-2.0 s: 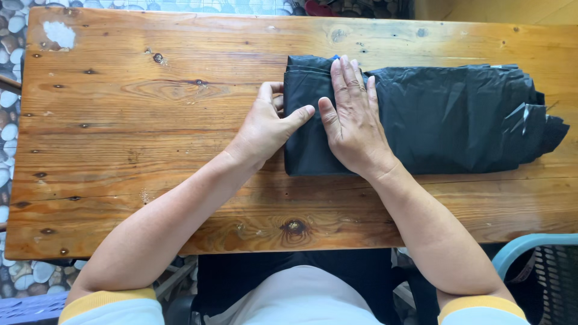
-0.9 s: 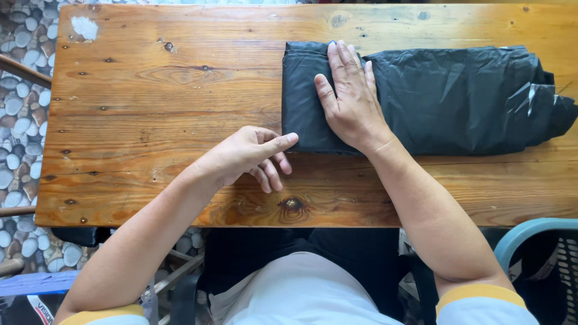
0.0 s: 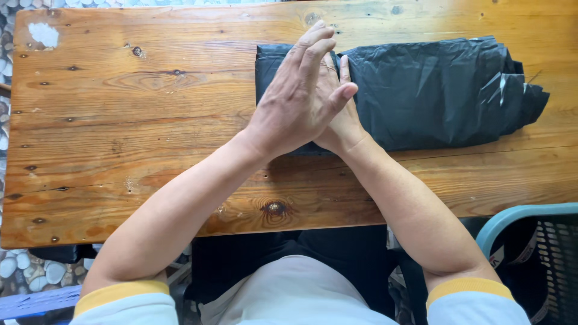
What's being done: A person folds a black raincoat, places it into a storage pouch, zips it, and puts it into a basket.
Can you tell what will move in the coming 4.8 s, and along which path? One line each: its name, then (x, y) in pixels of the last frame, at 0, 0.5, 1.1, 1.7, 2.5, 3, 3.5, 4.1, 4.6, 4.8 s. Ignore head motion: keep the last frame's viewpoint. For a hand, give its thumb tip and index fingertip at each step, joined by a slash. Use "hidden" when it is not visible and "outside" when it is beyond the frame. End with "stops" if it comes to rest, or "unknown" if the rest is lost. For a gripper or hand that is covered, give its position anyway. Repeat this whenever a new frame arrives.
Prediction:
black raincoat: (393, 96) (393, 96) (393, 96) (393, 96) (393, 96) (393, 96) (372, 102) (369, 99) (385, 94) (387, 94)
left hand: (357, 95)/(338, 46) (319, 62)/(315, 31) (308, 84)/(309, 49) (329, 100)/(313, 69) (330, 97)/(327, 61) (328, 100)/(352, 79) (337, 97)/(355, 76) (340, 99)/(356, 75) (338, 100)/(357, 75) (342, 105)/(356, 78)
right hand: (283, 89)/(296, 48) (295, 84)/(310, 43) (314, 82)/(327, 34) (443, 35)/(419, 30) (558, 124)/(548, 128) (480, 148)/(466, 153) (478, 134)/(475, 146) (423, 109)/(439, 113) (427, 116)/(460, 106) (426, 116)/(458, 105)

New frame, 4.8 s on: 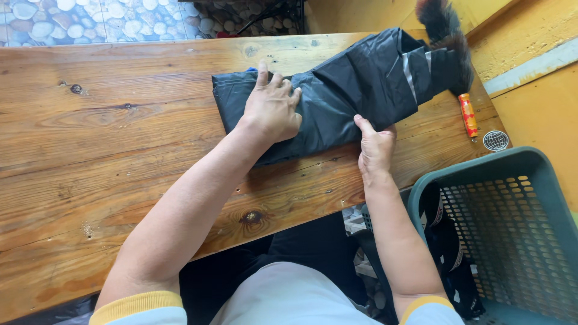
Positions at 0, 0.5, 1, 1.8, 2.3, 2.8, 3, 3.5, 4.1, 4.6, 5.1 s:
black raincoat: (330, 104) (327, 103) (318, 105) (292, 112) (289, 112) (290, 110) (288, 110) (286, 108) (288, 109) stops
left hand: (293, 118)/(298, 96) (327, 115)/(334, 98) (326, 115)/(333, 100) (329, 68)/(329, 59) (319, 20)/(326, 21) (303, 165)/(280, 109) (289, 167)/(279, 113) (279, 156)/(263, 109) (286, 167)/(283, 127) (300, 176)/(282, 133) (298, 175)/(280, 129)
right hand: (354, 120)/(374, 109) (353, 123)/(371, 111) (352, 127)/(366, 114) (334, 143)/(360, 93) (301, 161)/(301, 118) (303, 161)/(299, 118) (312, 150)/(303, 109) (311, 141)/(299, 114) (309, 155)/(292, 128) (322, 104)/(323, 80) (295, 112)/(300, 85)

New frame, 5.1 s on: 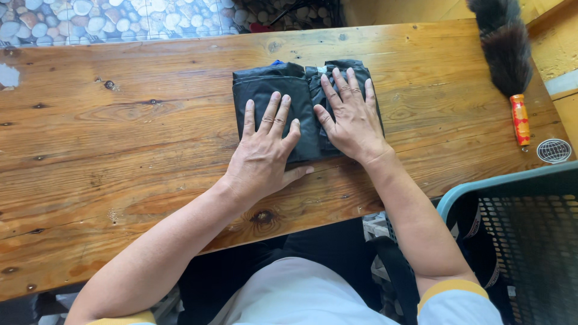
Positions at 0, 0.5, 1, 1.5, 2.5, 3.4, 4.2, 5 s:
black raincoat: (307, 111) (306, 112) (306, 111) (307, 110) (308, 110) (313, 101) (279, 102) (265, 110)
left hand: (313, 178)/(297, 130) (308, 177)/(307, 122) (308, 171)/(310, 121) (309, 171)/(311, 122) (314, 183)/(309, 127) (322, 179)/(305, 119) (285, 137)/(294, 128) (260, 97)/(226, 89)
right hand: (314, 112)/(322, 83) (313, 114)/(316, 84) (363, 152)/(372, 103) (383, 150)/(374, 116) (358, 125)/(387, 108) (348, 134)/(374, 114) (301, 151)/(312, 116) (312, 139)/(323, 101)

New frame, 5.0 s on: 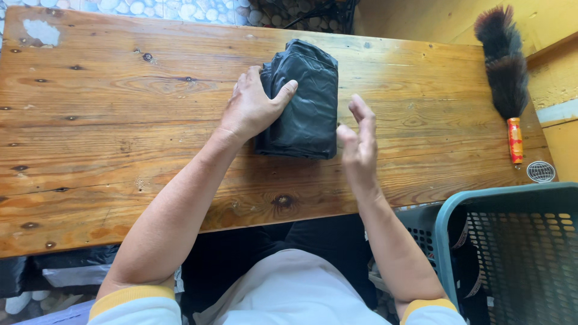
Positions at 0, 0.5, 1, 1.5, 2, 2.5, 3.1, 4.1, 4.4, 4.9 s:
black raincoat: (298, 101) (344, 95) (332, 93) (303, 141) (293, 142) (306, 112) (314, 101) (339, 99) (335, 112) (326, 120)
left hand: (298, 87)/(262, 78) (328, 102)/(293, 64) (324, 102)/(289, 90) (321, 116)/(281, 116) (296, 96)/(276, 114) (300, 85)/(274, 48) (320, 97)/(297, 47) (316, 111)/(308, 89) (342, 125)/(320, 62) (329, 115)/(300, 69)
right hand: (343, 132)/(356, 100) (347, 105)/(364, 93) (353, 112)/(360, 96) (318, 98)/(309, 80) (297, 90)/(303, 109) (353, 66)/(334, 89) (318, 67)/(314, 57) (332, 64)/(336, 64) (305, 75)/(316, 84) (303, 74)/(310, 87)

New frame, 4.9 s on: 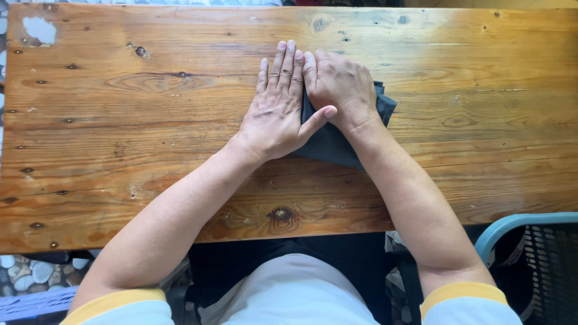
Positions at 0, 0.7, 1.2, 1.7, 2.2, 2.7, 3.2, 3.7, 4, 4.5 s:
black raincoat: (334, 119) (307, 91) (289, 65) (289, 65) (291, 62) (301, 81) (317, 108) stops
left hand: (334, 116)/(302, 57) (283, 70)/(281, 62) (240, 39)/(245, 22) (244, 42)/(247, 29) (252, 47)/(247, 29) (283, 66)/(275, 61) (309, 73)/(297, 80) (300, 78)/(252, 33) (332, 125)/(292, 60) (330, 128)/(288, 64)
right hand: (306, 63)/(318, 77) (356, 48)/(371, 21) (334, 50)/(354, 23) (354, 39)/(354, 20) (375, 36)/(372, 31) (320, 92)/(335, 30) (299, 80)/(300, 58) (296, 71)/(295, 65) (291, 70)/(297, 69) (289, 72)/(298, 69)

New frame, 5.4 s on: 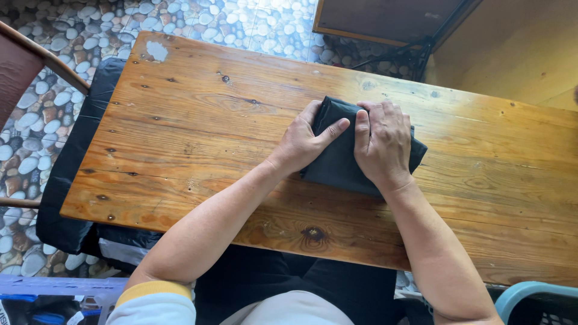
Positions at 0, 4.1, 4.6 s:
left hand: (353, 126)/(340, 115) outside outside

